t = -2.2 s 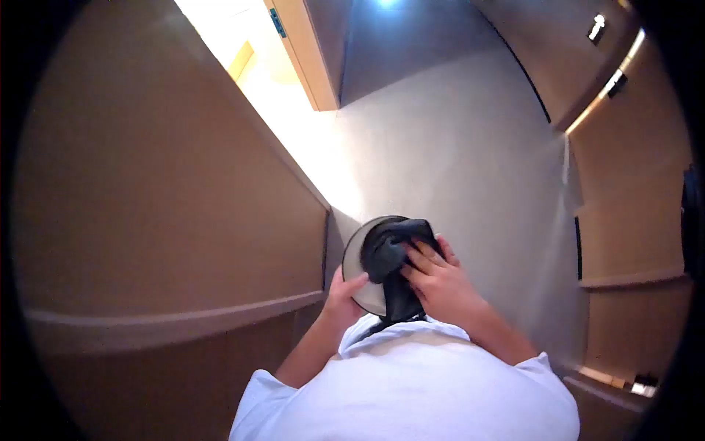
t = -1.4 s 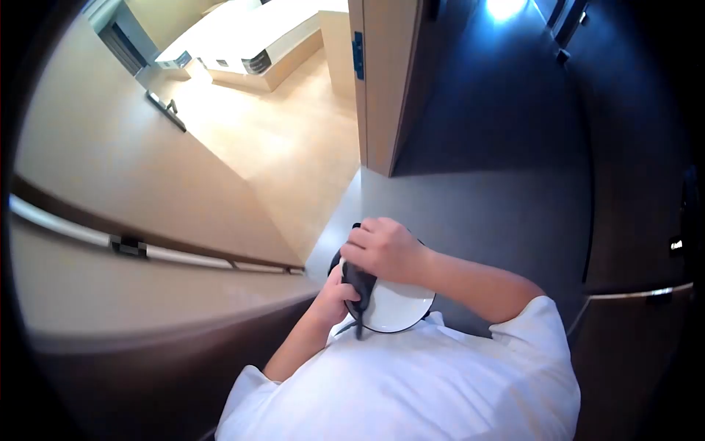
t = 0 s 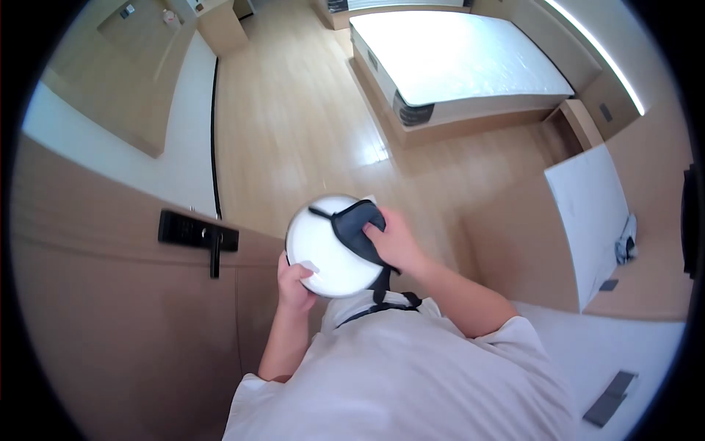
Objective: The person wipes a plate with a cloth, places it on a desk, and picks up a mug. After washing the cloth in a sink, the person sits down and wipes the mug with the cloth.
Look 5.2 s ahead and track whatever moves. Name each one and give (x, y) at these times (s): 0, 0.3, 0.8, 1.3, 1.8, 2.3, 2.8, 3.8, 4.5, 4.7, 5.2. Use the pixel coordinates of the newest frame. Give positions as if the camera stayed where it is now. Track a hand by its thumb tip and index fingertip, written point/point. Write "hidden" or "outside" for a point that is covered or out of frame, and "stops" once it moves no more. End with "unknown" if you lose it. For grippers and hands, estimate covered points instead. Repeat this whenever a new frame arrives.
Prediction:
white plate with black rim: (336, 247) (347, 142) (376, 98) (354, 75) (297, 93) (252, 125) (251, 136) (288, 17) outside outside outside
gray and purple cloth: (359, 229) (373, 145) (393, 92) (368, 67) (308, 80) (260, 106) (259, 118) (301, 14) outside outside outside
wooden door with black lock: (132, 309) (132, 309) (139, 323) (200, 343) (229, 439) outside outside (229, 62) stops
left hand: (307, 272)/(311, 236) (296, 156)/(296, 149) (204, 207)/(198, 212) (257, 212)/(242, 228) (286, 339)/(276, 363) (332, 434)/outside outside (276, 16)/(276, 21) outside outside outside
right hand: (361, 229)/(358, 221) (371, 143)/(375, 138) (394, 87)/(391, 89) (368, 64)/(365, 66) (307, 75)/(306, 79) (257, 104)/(257, 106) (256, 114)/(258, 116) (301, 11)/(302, 14) outside outside outside

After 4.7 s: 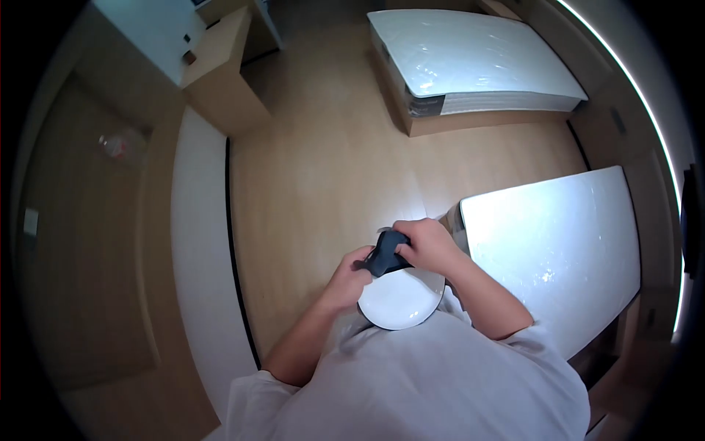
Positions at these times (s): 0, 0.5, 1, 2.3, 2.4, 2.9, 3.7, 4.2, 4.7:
white plate with black rim: (401, 284) (383, 56) (345, 25) outside outside outside outside (230, 17) (213, 26)
gray and purple cloth: (387, 252) (403, 52) (359, 21) outside outside outside outside (234, 12) (201, 28)
left hand: (371, 279)/(388, 256) (372, 63)/(357, 58) (336, 35)/(330, 31) outside outside outside outside/(267, 2) (236, 13)/(228, 22) (208, 30)/(209, 32)
right hand: (400, 247)/(398, 235) (409, 52)/(408, 50) (361, 19)/(363, 18) outside outside outside outside (233, 12)/(231, 13) (212, 24)/(205, 27)

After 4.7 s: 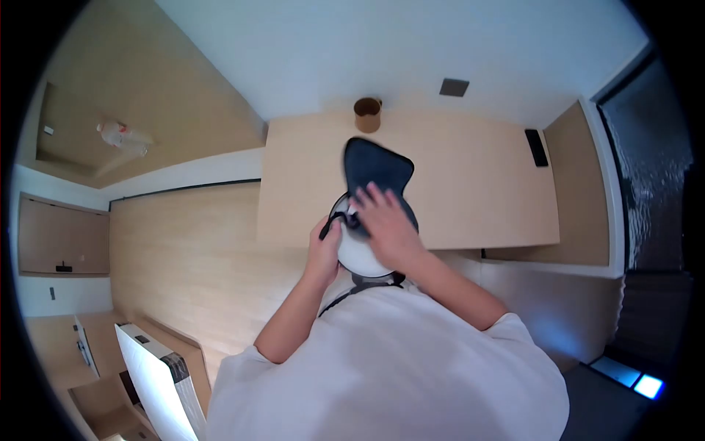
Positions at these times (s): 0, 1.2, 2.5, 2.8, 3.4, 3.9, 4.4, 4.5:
white plate with black rim: (372, 234) (338, 141) stops
gray and purple cloth: (377, 182) (418, 170) (469, 197) (469, 193) (306, 376) outside outside outside
brown mug: (368, 115) (368, 115) (381, 114) (359, 169) (259, 355) (256, 429) outside outside
left hand: (337, 220)/(345, 217) (321, 146)/(321, 142) (369, 107)/(368, 98) (314, 159)/(345, 140) (221, 374)/(230, 313) outside/(226, 401) outside/(326, 429) outside/(330, 433)
right hand: (369, 235)/(357, 205) (433, 163)/(428, 163) (486, 193)/(475, 185) (518, 181)/(490, 162) (293, 393)/(277, 374) outside/(252, 429) outside outside

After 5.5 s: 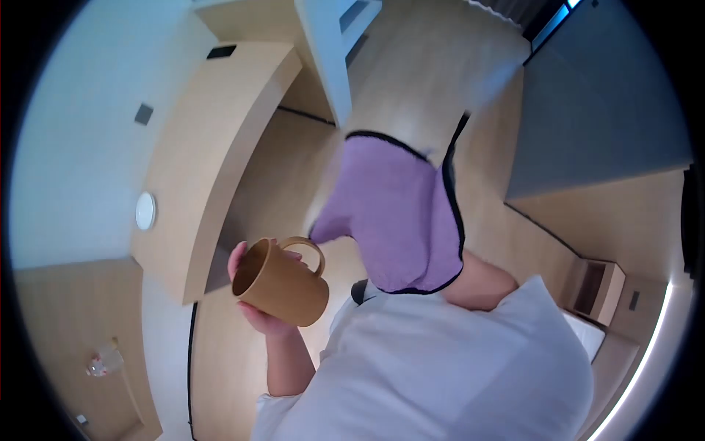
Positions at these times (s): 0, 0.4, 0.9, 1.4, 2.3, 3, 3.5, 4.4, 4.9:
gray and purple cloth: (397, 215) (497, 57) outside outside outside outside outside stops
brown mug: (281, 283) (403, 59) outside outside outside outside stops
left hand: (233, 306)/(240, 244) (414, 33)/(367, 23) outside outside outside outside outside outside outside
right hand: (373, 222)/(361, 197) (464, 47)/(458, 47) outside outside outside outside outside outside outside

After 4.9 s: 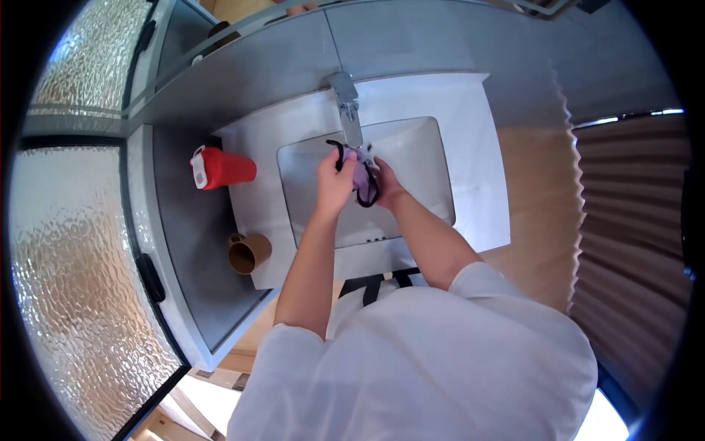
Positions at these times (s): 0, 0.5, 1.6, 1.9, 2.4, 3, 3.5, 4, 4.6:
gray and purple cloth: (361, 176) (346, 169) (355, 159) (349, 169) (361, 172) (373, 169) (370, 169) (345, 157) (365, 172)
left hand: (354, 154)/(356, 158) (307, 174)/(310, 173) (355, 170)/(350, 165) (339, 178)/(326, 168) (351, 159)/(356, 154) (358, 156)/(373, 150) (365, 154)/(362, 153) (366, 165)/(362, 148) (363, 152)/(363, 151)
right hand: (375, 158)/(360, 166) (382, 139)/(364, 138) (367, 144)/(354, 145) (355, 150)/(346, 153) (369, 153)/(361, 158) (383, 154)/(379, 147) (370, 149)/(352, 149) (364, 143)/(341, 146) (368, 152)/(356, 159)

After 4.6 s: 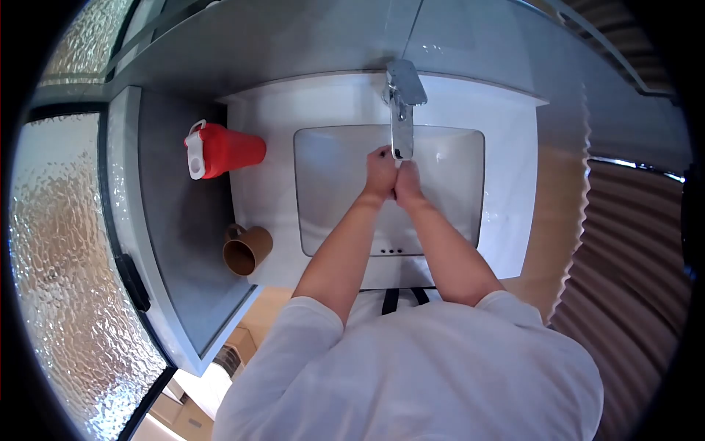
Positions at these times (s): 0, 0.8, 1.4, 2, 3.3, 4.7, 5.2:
gray and purple cloth: (394, 176) (393, 176) (406, 182) hidden (418, 171) (395, 173) (410, 182)
left hand: (397, 153)/(396, 151) (379, 158)/(378, 156) (416, 191)/(416, 162) (397, 145)/(401, 145) (407, 170)/(411, 162) (379, 161)/(374, 157) (400, 153)/(400, 149)
right hand: (402, 153)/(385, 158) (423, 157)/(417, 153) (417, 137)/(384, 146) (418, 140)/(401, 156) (420, 155)/(399, 150) (412, 173)/(415, 164) (419, 160)/(397, 158)

